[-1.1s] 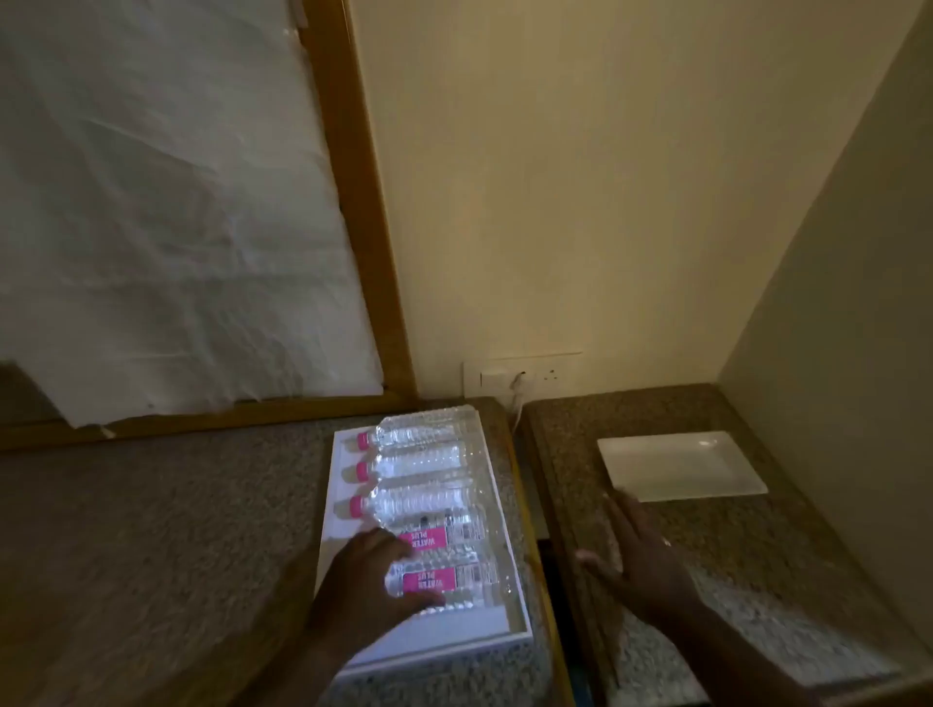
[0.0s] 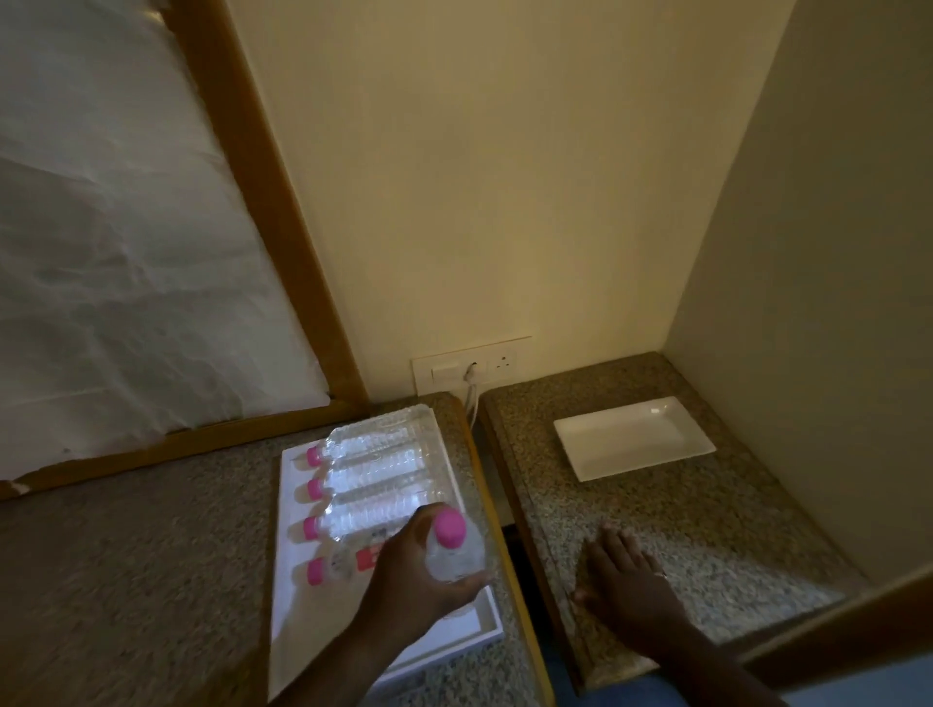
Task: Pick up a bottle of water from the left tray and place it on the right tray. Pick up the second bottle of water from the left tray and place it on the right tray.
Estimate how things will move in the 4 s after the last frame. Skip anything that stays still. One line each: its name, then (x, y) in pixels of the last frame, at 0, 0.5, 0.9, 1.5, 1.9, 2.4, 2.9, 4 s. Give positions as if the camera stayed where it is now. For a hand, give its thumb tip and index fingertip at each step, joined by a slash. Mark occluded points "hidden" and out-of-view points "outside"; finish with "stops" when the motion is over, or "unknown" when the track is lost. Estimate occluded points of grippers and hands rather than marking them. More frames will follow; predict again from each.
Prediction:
clear water bottle with pink cap: (455, 558) (528, 448) (664, 385) (694, 394) (686, 400) stops
clear water bottle with pink cap: (367, 555) (367, 555) (367, 555) (367, 555) (367, 555) (367, 555) (367, 555) (426, 556)
left hand: (497, 586)/(466, 514) (558, 450)/(518, 427) (697, 388)/(660, 357) (727, 407)/(696, 368) (702, 431)/(644, 360) (572, 487)/(522, 404) (408, 596)/(371, 539) (425, 569)/(400, 502)
right hand: (574, 588)/(590, 533) (663, 562)/(682, 510) (703, 533)/(720, 486) (702, 533)/(723, 487) (701, 537)/(724, 486) (626, 556)/(641, 517) (588, 556)/(601, 516) (579, 562)/(602, 524)

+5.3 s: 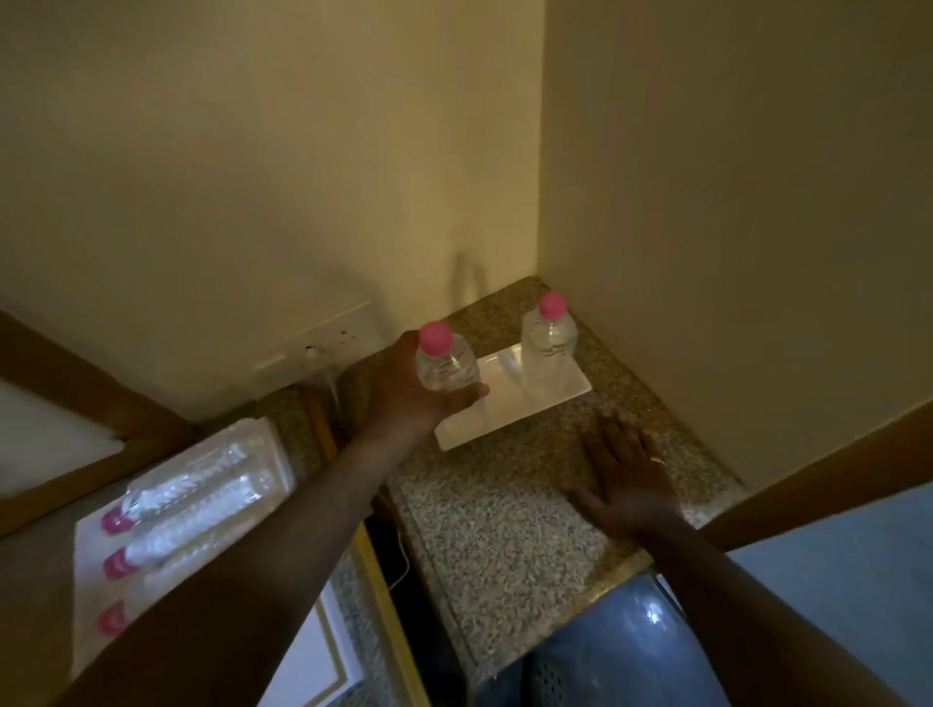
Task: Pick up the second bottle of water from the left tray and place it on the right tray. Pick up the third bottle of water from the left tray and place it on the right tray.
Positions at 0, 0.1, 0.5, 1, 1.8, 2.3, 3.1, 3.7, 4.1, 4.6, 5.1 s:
clear water bottle with pink cap: (449, 372) (475, 361) (500, 353) stops
clear water bottle with pink cap: (182, 571) (182, 571) (182, 571) (182, 571) (182, 571) (206, 599) (163, 630) (229, 574) (255, 505) (450, 382) (464, 383)
left hand: (487, 390)/(444, 346) (510, 376)/(472, 329) (532, 365)/(491, 325) (515, 400)/(456, 336) (242, 593)/(171, 536) (215, 645)/(184, 586) (199, 641)/(151, 573) (274, 584)/(219, 523) (296, 504)/(241, 461) (488, 401)/(448, 363) (492, 406)/(459, 362)
right hand: (566, 482)/(585, 426) (569, 479)/(586, 423) (567, 477)/(588, 423) (568, 473)/(589, 421) (440, 568)/(459, 522) (443, 568)/(460, 518) (440, 566)/(459, 515) (444, 563)/(465, 507) (491, 526)/(518, 479) (517, 495)/(545, 449) (516, 494)/(546, 453)

